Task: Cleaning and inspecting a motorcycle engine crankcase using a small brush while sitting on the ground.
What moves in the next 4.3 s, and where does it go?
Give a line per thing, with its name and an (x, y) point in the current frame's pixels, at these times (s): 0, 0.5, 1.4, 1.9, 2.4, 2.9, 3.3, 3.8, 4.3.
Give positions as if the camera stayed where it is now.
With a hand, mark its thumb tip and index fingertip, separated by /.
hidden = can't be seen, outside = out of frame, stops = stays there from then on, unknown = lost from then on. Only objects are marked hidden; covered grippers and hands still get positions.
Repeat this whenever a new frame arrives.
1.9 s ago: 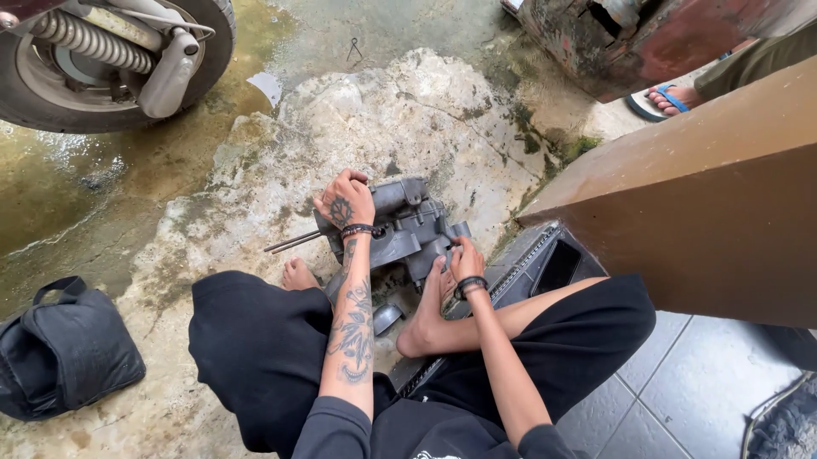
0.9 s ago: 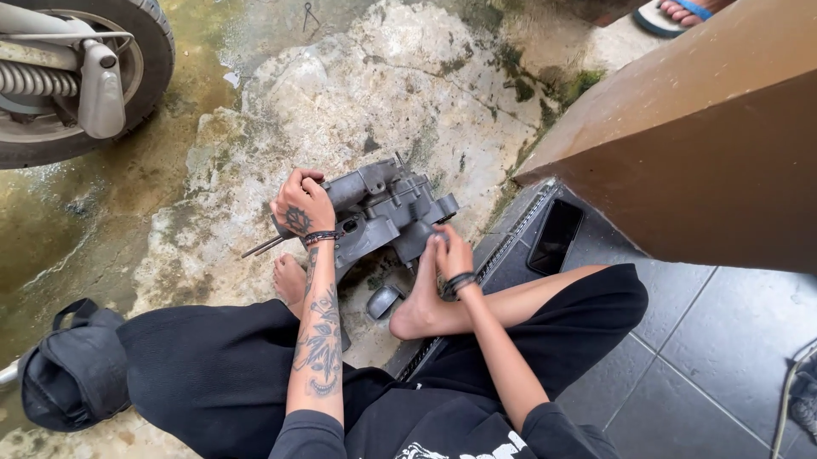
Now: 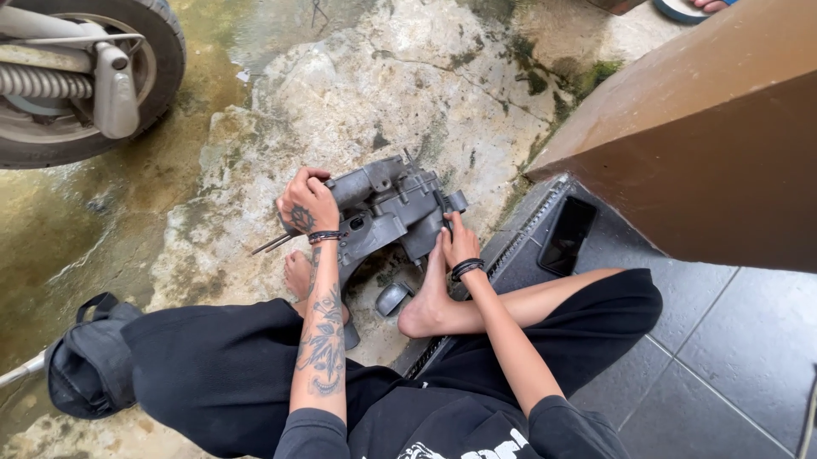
small black brush: (446, 214) (451, 208) (466, 235) (531, 241) (425, 223) (434, 211) (429, 224) (447, 215) (436, 215)
right hand: (444, 229)/(443, 216) (456, 215)/(454, 206) (469, 246)/(477, 234) (529, 233)/(536, 229) (430, 237)/(425, 220) (439, 226)/(431, 211) (436, 238)/(428, 225) (453, 226)/(445, 213) (439, 227)/(433, 212)

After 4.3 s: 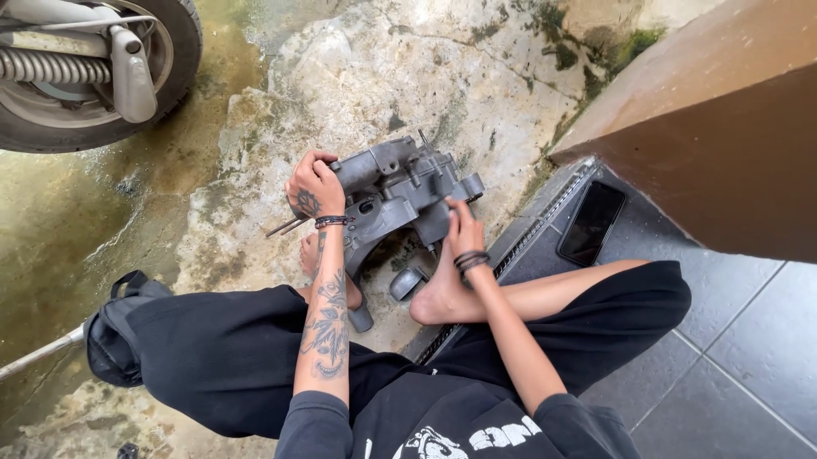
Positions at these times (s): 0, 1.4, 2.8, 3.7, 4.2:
gray metal engine crankcase: (393, 195) (389, 197) (393, 192) (398, 189) (388, 173)
small black brush: (448, 201) (447, 214) (447, 191) (480, 118) (462, 151)
left hand: (317, 167)/(335, 164) (317, 167)/(333, 163) (312, 165)/(328, 164) (388, 180)/(383, 142) (384, 182)/(386, 150)
right hand: (451, 214)/(444, 198) (452, 225)/(447, 214) (450, 206)/(444, 188) (453, 119)/(476, 130) (437, 157)/(457, 157)

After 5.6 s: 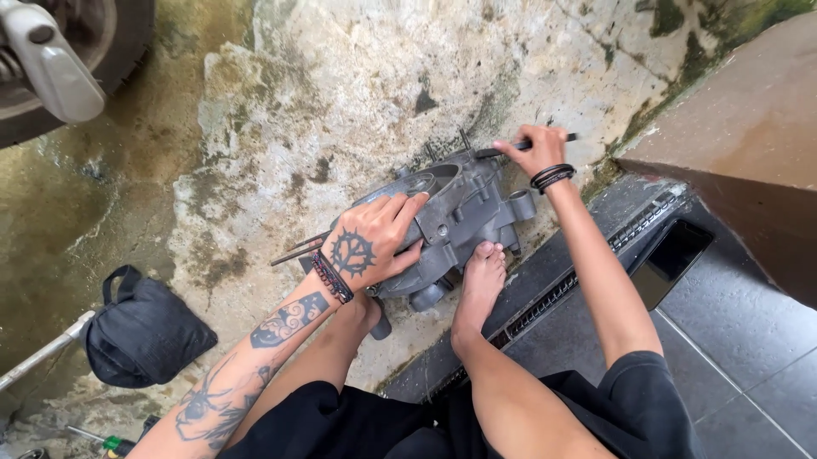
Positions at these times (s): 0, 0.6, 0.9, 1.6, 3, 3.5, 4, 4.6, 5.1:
gray metal engine crankcase: (434, 223) (424, 238) (419, 239) (413, 233) (414, 234) (417, 231) (416, 226) (399, 224) (393, 231)
small black brush: (521, 145) (680, 132) (704, 156) (498, 147) (514, 142) (509, 144) (514, 135) (503, 149) (460, 169)
left hand: (419, 237)/(421, 198) (429, 212)/(418, 161) (406, 208)/(401, 152) (394, 218)/(390, 174) (391, 218)/(374, 189) (392, 216)/(375, 187) (390, 213)/(374, 183) (263, 160)/(272, 173) (280, 233)/(304, 203)
right hand: (493, 147)/(519, 149) (625, 136)/(669, 136) (650, 159)/(688, 162) (468, 149)/(498, 158) (480, 143)/(506, 152) (472, 138)/(503, 155) (479, 120)/(502, 140) (489, 152)/(474, 145) (446, 171)/(426, 157)

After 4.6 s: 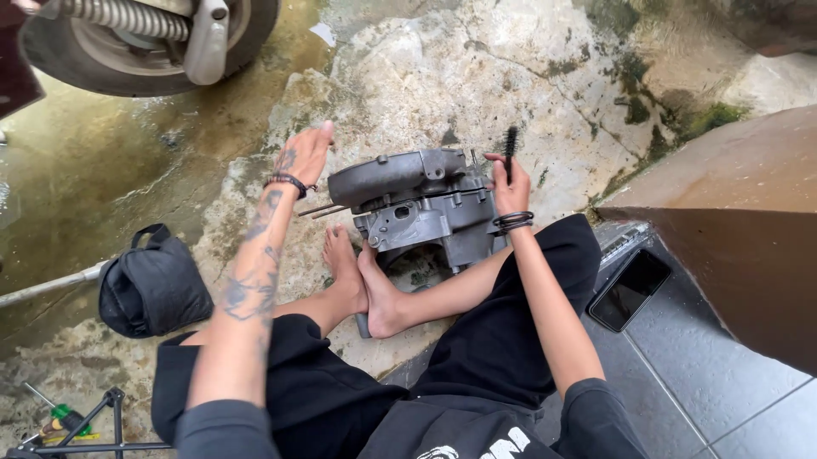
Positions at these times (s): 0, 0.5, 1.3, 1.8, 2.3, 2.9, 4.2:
small black brush: (509, 161) (477, 157) (483, 176) (504, 177) (490, 213) (470, 234) (475, 223)
left hand: (332, 129)/(329, 150) (317, 205)/(340, 190) (325, 202)/(346, 187) (309, 118)/(321, 110) (403, 143)/(390, 163) stops
right hand: (499, 161)/(488, 155) (467, 157)/(454, 144) (471, 174)/(460, 159) (492, 177)/(484, 170) (492, 224)/(487, 211) (473, 242)/(470, 231) (476, 229)/(476, 222)

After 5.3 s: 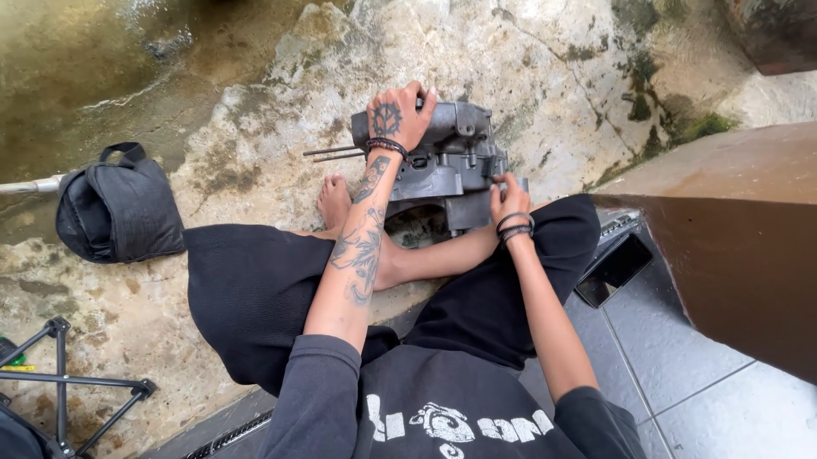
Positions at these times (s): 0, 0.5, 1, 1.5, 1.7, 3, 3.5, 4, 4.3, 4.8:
small black brush: (495, 182) (492, 181) (493, 173) (496, 170) (493, 169) (497, 170) (491, 184) (474, 187) (478, 176) (470, 181)
right hand: (496, 183)/(493, 181) (492, 180)/(490, 176) (493, 175)/(491, 173) (497, 175)/(496, 174) (493, 172)/(491, 170) (496, 174)/(495, 172) (491, 187)/(491, 185) (474, 196)/(474, 188) (487, 190)/(475, 172) (475, 192)/(471, 181)

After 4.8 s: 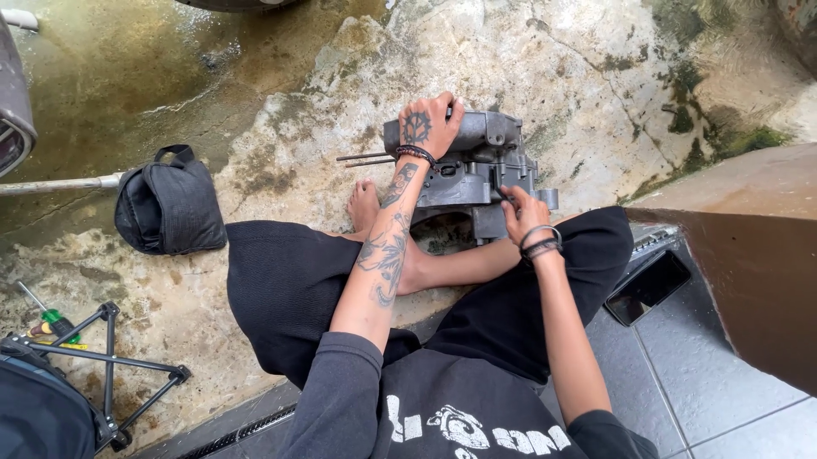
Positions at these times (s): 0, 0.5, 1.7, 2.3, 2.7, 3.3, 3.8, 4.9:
small black brush: (500, 191) (515, 179) (499, 175) (534, 198) (493, 217) (472, 206) stops
left hand: (464, 99)/(449, 115) (464, 98)/(449, 117) (459, 99)/(445, 115) (476, 122)/(461, 131) (391, 117)/(402, 118) (375, 162)/(384, 136) (395, 193)/(394, 138) (397, 189)/(394, 151)
right hand: (504, 202)/(501, 191) (513, 182)/(513, 175) (492, 173)/(498, 172) (523, 202)/(530, 193) (474, 226)/(493, 213) (451, 216)/(474, 190) (453, 214)/(476, 187) (453, 225)/(476, 195)

